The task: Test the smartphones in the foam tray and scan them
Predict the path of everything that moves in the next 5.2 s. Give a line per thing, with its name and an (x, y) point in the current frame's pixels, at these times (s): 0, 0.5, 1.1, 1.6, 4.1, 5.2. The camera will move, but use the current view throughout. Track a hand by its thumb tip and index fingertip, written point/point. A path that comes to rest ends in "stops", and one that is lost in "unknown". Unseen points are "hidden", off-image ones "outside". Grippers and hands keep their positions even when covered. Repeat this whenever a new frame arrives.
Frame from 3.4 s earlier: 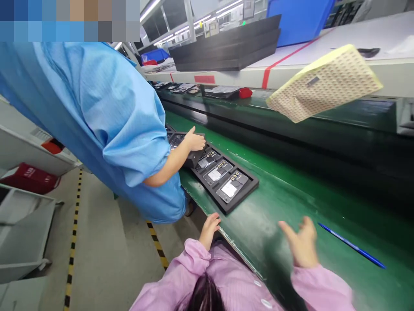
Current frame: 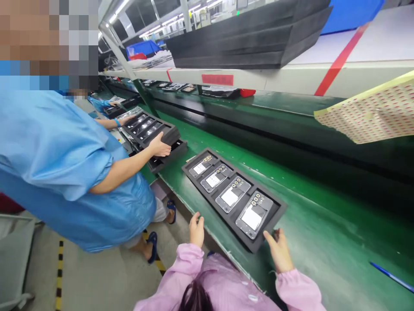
black four-slot foam tray: (232, 195) (232, 194) (229, 190) (233, 198) outside outside
smartphone with gold camera rings: (202, 165) (203, 164) (204, 163) (206, 173) (312, 277) (330, 294)
blue-edged smartphone: (215, 178) (216, 176) (217, 176) (223, 186) outside outside
blue-edged smartphone: (233, 194) (234, 193) (233, 192) (243, 202) outside outside
dark smartphone with white label: (254, 214) (255, 212) (255, 208) (271, 222) outside hidden
left hand: (200, 217)/(199, 212) (209, 195)/(202, 189) (190, 161)/(187, 164) (194, 172)/(188, 176) (283, 267)/(272, 244) (288, 265)/(284, 248)
right hand: (266, 228)/(275, 224) (258, 229)/(264, 224) (262, 232)/(267, 228) (281, 248)/(285, 241) outside unknown

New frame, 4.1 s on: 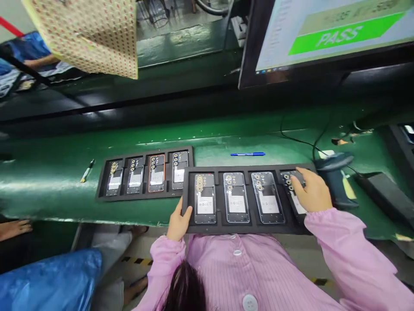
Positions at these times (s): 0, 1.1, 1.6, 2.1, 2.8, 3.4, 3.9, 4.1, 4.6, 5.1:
black four-slot foam tray: (249, 199) (255, 196) (255, 196) (254, 195) (256, 193) (259, 194) stops
smartphone with gold camera rings: (205, 198) (218, 198) (213, 195) (209, 193) (207, 188) (206, 187) (206, 188) (206, 188) stops
blue-edged smartphone: (236, 197) (246, 198) (241, 195) (237, 192) stops
left hand: (190, 207)/(185, 196) (194, 202)/(191, 192) (178, 196)/(178, 192) (203, 204)/(201, 197) (213, 194)/(200, 184) (214, 183)/(199, 176) (214, 195)/(198, 183) (214, 196)/(197, 184) (208, 192)/(201, 187) (201, 190)/(197, 183)

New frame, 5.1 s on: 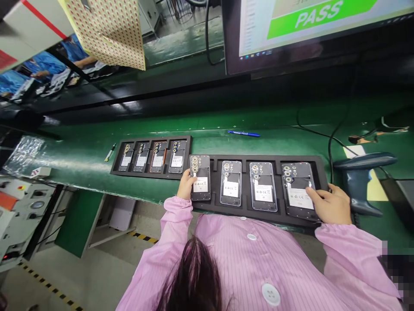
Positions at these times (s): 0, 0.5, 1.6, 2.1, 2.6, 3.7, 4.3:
smartphone with gold camera rings: (201, 177) (211, 176) (231, 181) (233, 181) (232, 180) (246, 180) (246, 180)
blue-edged smartphone: (231, 183) (231, 183) hidden hidden hidden (247, 184) (246, 184)
blue-edged smartphone: (263, 187) (263, 187) hidden hidden hidden (248, 191) (248, 191)
dark smartphone with white label: (299, 189) (302, 190) (263, 184) (258, 184) hidden (247, 187) (247, 188)
left hand: (197, 176)/(195, 170) (202, 169)/(205, 168) (225, 184)/(223, 175) (234, 177)/(230, 177) (231, 175)/(230, 177) (233, 184)/(231, 182) (233, 185)/(232, 183)
right hand: (310, 189)/(315, 199) (315, 190)/(310, 195) (270, 188)/(274, 183) (256, 186)/(266, 186) (234, 183)/(238, 174) (258, 176)/(257, 171) (259, 180)/(260, 165)

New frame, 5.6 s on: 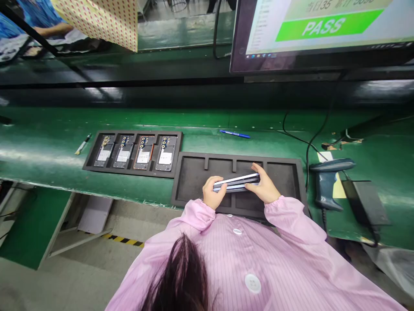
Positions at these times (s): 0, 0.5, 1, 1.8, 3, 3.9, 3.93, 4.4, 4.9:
smartphone with gold camera rings: (236, 179) (236, 178) (234, 178) (231, 180) (256, 175) (249, 178) (252, 178) (277, 181) hidden
blue-edged smartphone: (236, 182) (236, 183) (234, 182) (232, 183) (255, 179) (249, 181) (252, 181) (277, 184) hidden
blue-edged smartphone: (235, 190) (237, 190) (234, 189) (234, 190) (254, 186) (249, 188) (252, 188) (276, 191) (253, 196)
dark smartphone with white label: (236, 187) (237, 186) (235, 185) (234, 187) (255, 182) (249, 185) (252, 185) (276, 188) hidden
left hand: (223, 184)/(222, 182) (223, 184)/(222, 181) (223, 183)/(223, 180) (224, 184)/(223, 182) (239, 174)/(251, 175) unknown
right hand: (245, 184)/(250, 163) (250, 188)/(253, 164) (240, 188)/(250, 163) (240, 177)/(250, 161) (273, 185)/(260, 168) (236, 187)/(249, 178) (243, 189)/(254, 179) (289, 194)/(295, 185) (259, 196)/(262, 192)

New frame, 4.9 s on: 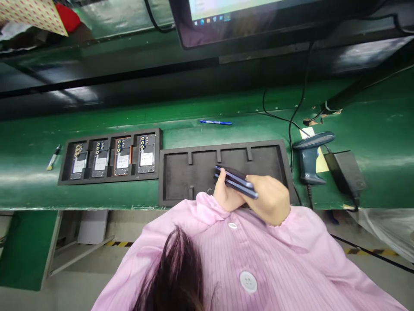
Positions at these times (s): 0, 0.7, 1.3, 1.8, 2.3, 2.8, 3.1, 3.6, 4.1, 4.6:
blue-edged smartphone: (237, 187) (229, 194) (228, 196) (225, 188) (226, 190) (226, 187) (228, 188) (227, 187) (229, 188) (266, 175)
left hand: (222, 169)/(247, 180) (214, 181)/(243, 181) unknown
right hand: (243, 185)/(245, 181) (228, 160)/(224, 153) (249, 163)/(249, 168) (234, 222)/(232, 175) (235, 194)/(234, 177) (233, 221)/(232, 174) (241, 186)/(234, 178) (233, 223)/(233, 175) (246, 183)/(236, 178) (276, 170)/(275, 169)

